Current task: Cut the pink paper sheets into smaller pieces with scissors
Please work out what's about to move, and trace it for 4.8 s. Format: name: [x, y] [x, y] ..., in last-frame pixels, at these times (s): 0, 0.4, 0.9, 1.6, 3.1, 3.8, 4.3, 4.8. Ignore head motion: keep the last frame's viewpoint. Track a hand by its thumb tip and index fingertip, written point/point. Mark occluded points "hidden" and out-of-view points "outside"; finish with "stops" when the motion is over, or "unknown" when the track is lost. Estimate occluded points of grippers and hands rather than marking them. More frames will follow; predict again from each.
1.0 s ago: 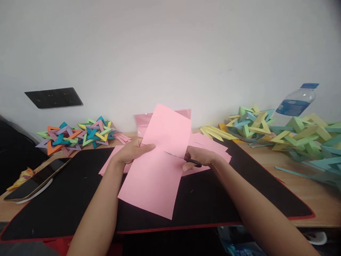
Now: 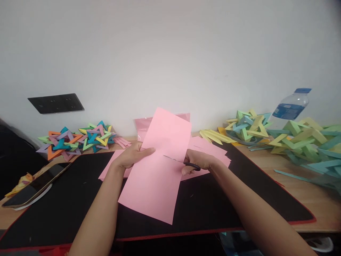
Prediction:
black-handled scissors: [184, 163] [184, 163] [183, 163] [185, 159] [192, 137] [193, 136] [197, 133] [185, 149]
pink paper sheet: [158, 164] [159, 163] [159, 163] [151, 130] [150, 124] [162, 147] [159, 139] [157, 139]
left hand: [156, 151]/[157, 155] [157, 150]/[157, 154] [157, 151]/[156, 155] [146, 133]/[146, 139] [141, 132]/[140, 125] [144, 139]/[146, 137] [152, 143]/[149, 148] [150, 142]/[149, 145]
right hand: [182, 176]/[191, 170] [181, 177]/[186, 169] [181, 177]/[180, 168] [177, 168]/[172, 160] [182, 139]/[183, 135] [182, 139]/[185, 135] [187, 132]/[186, 134] [178, 153]/[180, 152]

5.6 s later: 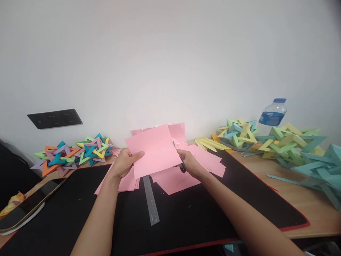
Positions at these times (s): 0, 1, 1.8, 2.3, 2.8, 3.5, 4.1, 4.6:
black-handled scissors: [180, 159] [180, 161] [180, 161] [180, 155] [185, 149] [201, 145] [202, 146] [204, 146]
pink paper sheet: [154, 151] [154, 151] [154, 151] [155, 152] [158, 152] [181, 142] stops
pink paper square: [166, 174] [166, 174] [166, 174] [166, 174] [166, 174] [166, 174] [160, 166] [159, 166]
left hand: [146, 154]/[146, 155] [146, 154]/[146, 156] [147, 154]/[145, 158] [146, 154]/[145, 158] [149, 149]/[150, 155] [155, 171]/[148, 161] [156, 172]/[148, 168] [156, 171]/[147, 171]
right hand: [174, 166]/[172, 159] [175, 166]/[174, 162] [176, 162]/[171, 161] [172, 160]/[174, 158] [175, 153]/[179, 150] [192, 143]/[196, 142] [193, 143]/[197, 142] [195, 142]/[199, 142]

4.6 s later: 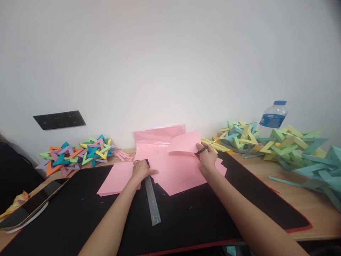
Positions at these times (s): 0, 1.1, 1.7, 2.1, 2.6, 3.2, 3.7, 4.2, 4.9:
black-handled scissors: [206, 147] [198, 150] [183, 153] [197, 146] [187, 150] [180, 161] [180, 161] [180, 161] [181, 163]
pink paper sheet: [185, 144] [179, 155] hidden hidden hidden hidden hidden hidden hidden
pink paper square: [163, 166] [146, 151] [157, 173] [163, 147] [153, 144] [157, 151] stops
left hand: [158, 172]/[149, 172] [126, 142]/[126, 145] [149, 151]/[147, 153] [148, 148]/[150, 147] [144, 147]/[144, 148] [147, 151]/[147, 152] stops
right hand: [196, 143]/[201, 144] [191, 149]/[194, 147] [174, 157]/[175, 152] [185, 145]/[191, 144] [178, 149]/[177, 149] [175, 165]/[171, 161] stops

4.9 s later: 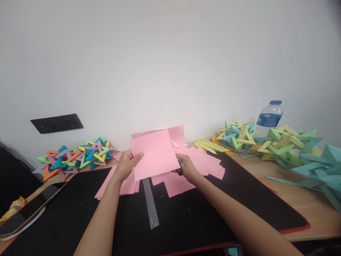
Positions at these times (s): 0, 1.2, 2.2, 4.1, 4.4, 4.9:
black-handled scissors: [178, 165] [182, 155] [194, 150] [191, 152] stops
pink paper square: [155, 154] [154, 155] [173, 164] stops
left hand: [145, 154]/[145, 156] [146, 154]/[146, 155] [139, 171]/[135, 163] unknown
right hand: [174, 165]/[168, 162] [173, 154]/[176, 156] [186, 151]/[189, 146] [183, 152]/[186, 149] stops

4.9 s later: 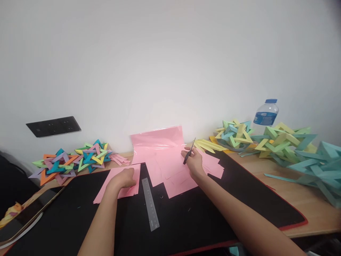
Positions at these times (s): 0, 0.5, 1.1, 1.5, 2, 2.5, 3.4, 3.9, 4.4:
black-handled scissors: [190, 151] [188, 152] [185, 151] [186, 152] [183, 154] [182, 155] [179, 158] [179, 172] [178, 173]
creased pink paper sheet: [118, 183] [135, 166] [159, 143] [165, 150] [163, 150] [160, 154] [147, 159] [145, 168] [145, 169]
right hand: [181, 152]/[185, 149] [181, 152]/[184, 150] [179, 147]/[179, 150] [177, 150]/[180, 154] [177, 149]/[178, 156] [174, 151]/[177, 158] [173, 164]/[169, 159] [176, 184]/[168, 178] [175, 184]/[167, 180]

